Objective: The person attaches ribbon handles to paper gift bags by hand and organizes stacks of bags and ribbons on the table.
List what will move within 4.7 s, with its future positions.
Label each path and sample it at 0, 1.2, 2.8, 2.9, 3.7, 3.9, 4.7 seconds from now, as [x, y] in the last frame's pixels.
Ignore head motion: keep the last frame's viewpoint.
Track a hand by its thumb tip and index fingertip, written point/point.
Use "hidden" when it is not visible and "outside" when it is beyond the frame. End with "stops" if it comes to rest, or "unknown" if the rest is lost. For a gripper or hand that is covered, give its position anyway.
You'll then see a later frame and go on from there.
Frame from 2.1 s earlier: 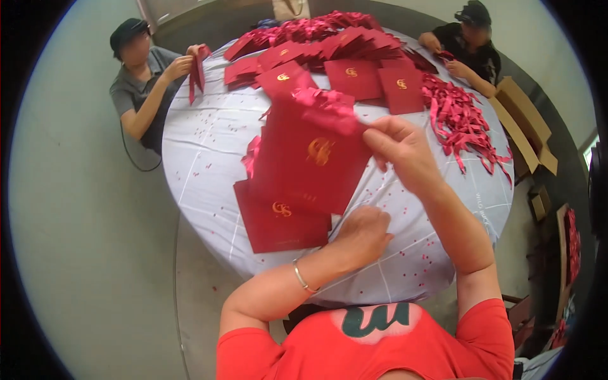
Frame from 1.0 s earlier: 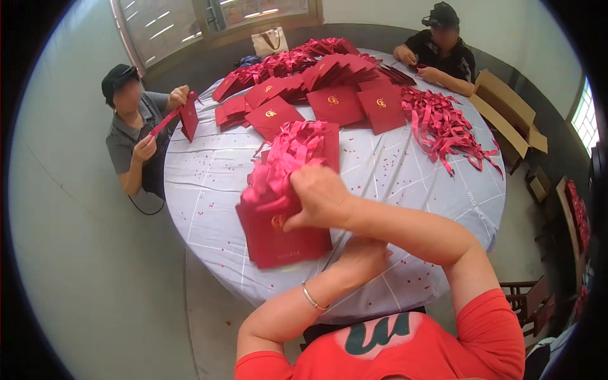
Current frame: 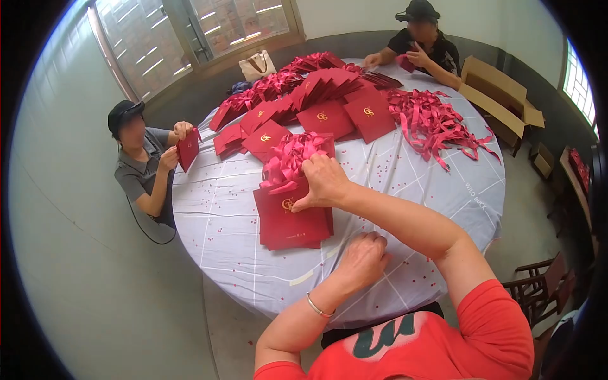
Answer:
red gift bag with ribbon handles: [293, 213] [293, 232] stops
small stack of flat red bags: [371, 115] [364, 107] [441, 208] stops
stack of flat red bags: [325, 121] [325, 121] [331, 121] [336, 118] [345, 114] [361, 112] [409, 177]
left hand: [386, 256]/[382, 246] [387, 260]/[384, 250] [392, 260]/[386, 255] [396, 260]/[389, 256] [388, 261]/[386, 260] [389, 261]/[385, 260] [380, 242]/[376, 235]
right hand: [298, 207]/[309, 172] [354, 134]/[364, 109] [346, 126]/[365, 106] [349, 122]/[368, 104] [351, 111]/[367, 108] [368, 109]/[380, 106] [426, 178]/[435, 166]

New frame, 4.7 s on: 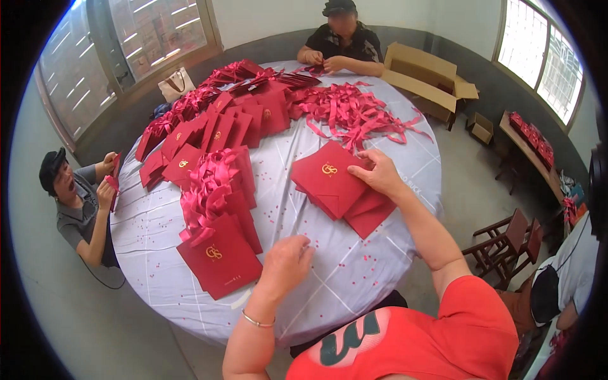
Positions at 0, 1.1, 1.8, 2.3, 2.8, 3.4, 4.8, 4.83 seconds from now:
red gift bag with gold logo: hidden [344, 207] [342, 256] [345, 260] [341, 278] [341, 291] stops
pink satin ribbon: hidden hidden [365, 146] [370, 185] [375, 198] [374, 205] stops
left hand: [310, 250]/[305, 245] [308, 200]/[302, 195] [319, 235]/[311, 232] [319, 243]/[316, 240] [324, 255]/[324, 251] [349, 267]/[352, 263] [340, 263]/[346, 261] [340, 263]/[346, 261]
right hand: [348, 175]/[358, 161] [356, 161]/[358, 161] [378, 152]/[380, 152] [373, 173]/[377, 172] [354, 240]/[353, 238] [362, 260]/[365, 253] [364, 262]/[359, 256] [364, 263]/[358, 257]

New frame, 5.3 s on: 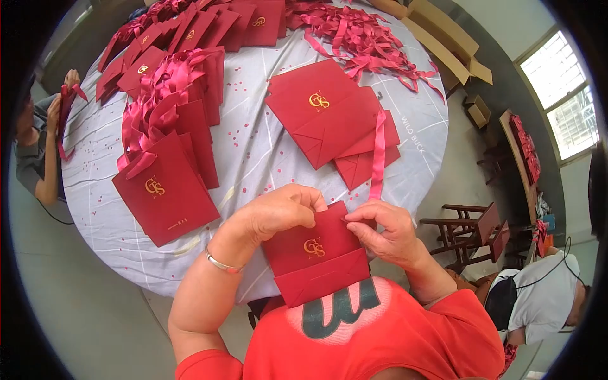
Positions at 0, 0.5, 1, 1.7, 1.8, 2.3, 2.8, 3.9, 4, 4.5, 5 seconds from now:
red gift bag with gold logo: [315, 255] [315, 255] [315, 260] [325, 275] [327, 273] [325, 259] [320, 256] [328, 256] [331, 255] [340, 249] [337, 250]
pink satin ribbon: [378, 163] [377, 164] [375, 172] [361, 235] [361, 235] [341, 229] [368, 226] [321, 197] [325, 194] [328, 189] [332, 194]
left hand: [312, 224]/[324, 219] [319, 222]/[325, 218] [316, 220]/[322, 217] [335, 237]/[334, 230] [332, 237]/[331, 231] [320, 221]/[318, 216] [311, 213]/[307, 205] [297, 219]/[316, 215] [296, 220]/[310, 218] [301, 215]/[311, 217] [307, 219]/[309, 221]
right hand: [351, 228]/[351, 220] [341, 223]/[342, 216] [334, 226]/[335, 223] [335, 226]/[319, 218] [338, 235]/[321, 227] [318, 150]/[319, 143] [400, 249]/[393, 223] [333, 216]/[332, 209] [337, 216]/[336, 209] [340, 208]/[334, 200] [334, 225]/[332, 222]

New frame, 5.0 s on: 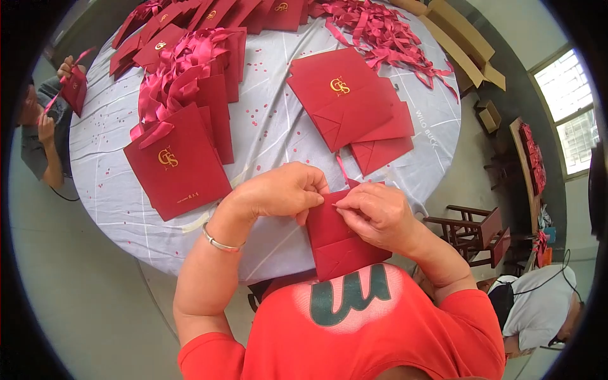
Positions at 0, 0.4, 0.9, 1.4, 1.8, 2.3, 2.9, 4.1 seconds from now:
red gift bag with gold logo: [347, 234] [340, 244] [359, 238] [362, 241] [356, 243] [358, 243] [358, 247] [361, 248]
pink satin ribbon: [346, 177] [347, 177] [362, 232] [368, 252] [360, 251] [357, 232] [353, 229] [355, 205]
left hand: [318, 200]/[321, 203] [319, 202]/[319, 203] [334, 221]/[331, 201] [332, 227]/[327, 216] [332, 225]/[324, 213] [329, 232]/[322, 218] [330, 231]/[326, 217] [330, 231]/[340, 220]
right hand: [345, 209]/[345, 205] [334, 211]/[341, 209] [343, 189]/[338, 183] [345, 221]/[330, 211] [334, 216]/[324, 202] [350, 156]/[347, 149] [342, 172]/[345, 168] [349, 142]/[355, 140]

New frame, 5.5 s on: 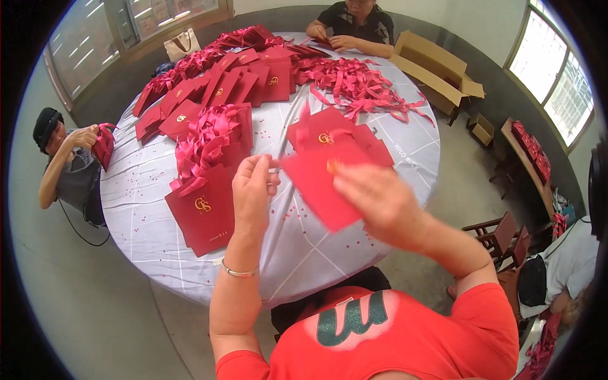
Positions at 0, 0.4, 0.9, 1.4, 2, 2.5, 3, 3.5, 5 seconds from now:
red gift bag with gold logo: [328, 182] [336, 241] [340, 246] [326, 248] [323, 250] [331, 250] [331, 247] [330, 252] [336, 249]
pink satin ribbon: [304, 119] [342, 191] [346, 194] [338, 197] [336, 197] [342, 194] [344, 191] [306, 189] [329, 192]
pink satin ribbon: hidden hidden hidden [325, 96] [307, 125] [364, 180] [355, 204] [385, 194] [376, 181]
left hand: [264, 159]/[267, 158] [323, 204]/[319, 201] [338, 221]/[329, 210] [334, 218]/[321, 216] [325, 210]/[325, 208] [326, 195]/[329, 205] [327, 195]/[331, 204] [336, 208]/[336, 213] [330, 218]/[334, 220]
right hand: [360, 203]/[342, 181] [344, 276]/[335, 250] [369, 114]/[368, 110] [326, 101]/[327, 94] [325, 129]/[323, 125] [355, 220]/[347, 213] [380, 215]/[374, 204] [328, 198]/[325, 194] [352, 221]/[351, 213]

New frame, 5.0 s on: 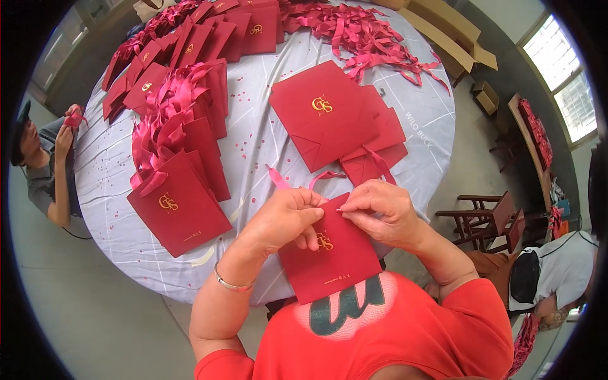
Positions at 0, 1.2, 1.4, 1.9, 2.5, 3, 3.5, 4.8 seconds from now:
red gift bag with gold logo: [329, 250] [329, 256] [331, 258] [338, 258] [337, 267] [338, 268] [338, 271] [334, 272]
pink satin ribbon: [321, 177] [316, 180] [318, 180] [286, 193] [299, 205] [300, 204] [295, 207] [296, 201]
pink satin ribbon: [382, 167] [378, 163] [368, 222] [380, 228] [373, 224] [368, 236] [362, 237] [358, 235]
left hand: [322, 210]/[327, 210] [325, 215]/[328, 212] [330, 215]/[325, 211] [338, 224]/[327, 219] [345, 237]/[335, 234] [343, 232]/[332, 235] [342, 236]/[329, 237] [342, 230]/[335, 231]
right hand: [348, 215]/[348, 209] [336, 215]/[343, 208] [337, 207]/[338, 197] [334, 207]/[326, 208] [321, 173]/[318, 163] [331, 172]/[332, 168] [313, 195]/[327, 184] [323, 184]/[325, 179]

